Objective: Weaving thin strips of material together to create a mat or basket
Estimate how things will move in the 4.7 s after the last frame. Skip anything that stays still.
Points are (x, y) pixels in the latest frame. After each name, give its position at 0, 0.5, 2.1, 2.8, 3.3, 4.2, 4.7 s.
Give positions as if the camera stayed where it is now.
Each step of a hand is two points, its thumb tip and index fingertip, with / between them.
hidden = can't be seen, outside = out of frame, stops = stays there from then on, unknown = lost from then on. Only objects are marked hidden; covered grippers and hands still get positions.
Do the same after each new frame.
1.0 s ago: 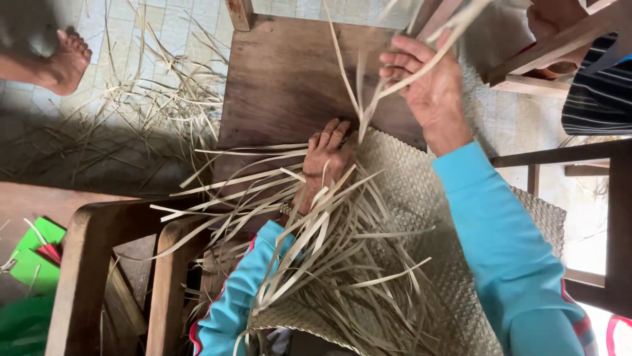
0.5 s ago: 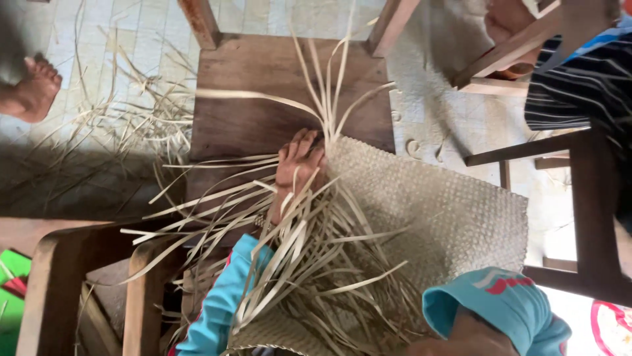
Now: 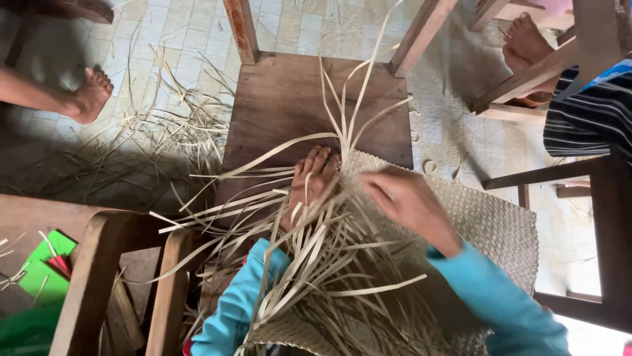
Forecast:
partly woven straw mat: (415, 247) (405, 257) (412, 253) (407, 253) (393, 256) stops
left hand: (337, 176)/(336, 159) (285, 180)/(293, 167) (427, 339)/(412, 292) (339, 243)/(325, 220) (336, 187)/(329, 179) stops
right hand: (369, 192)/(356, 183) (343, 172)/(341, 168) (356, 176)/(353, 177) (352, 186)/(348, 178) (350, 190)/(350, 178) (359, 146)/(357, 141) (390, 128)/(390, 132)

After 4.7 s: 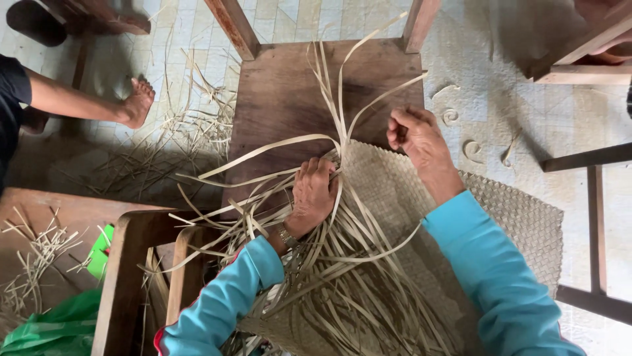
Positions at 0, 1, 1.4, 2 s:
single pale straw strip: hidden hidden (333, 195) (431, 88)
right hand: (392, 112)/(392, 116) (353, 167)/(352, 160) (341, 183)/(332, 172) (371, 135)/(366, 131)

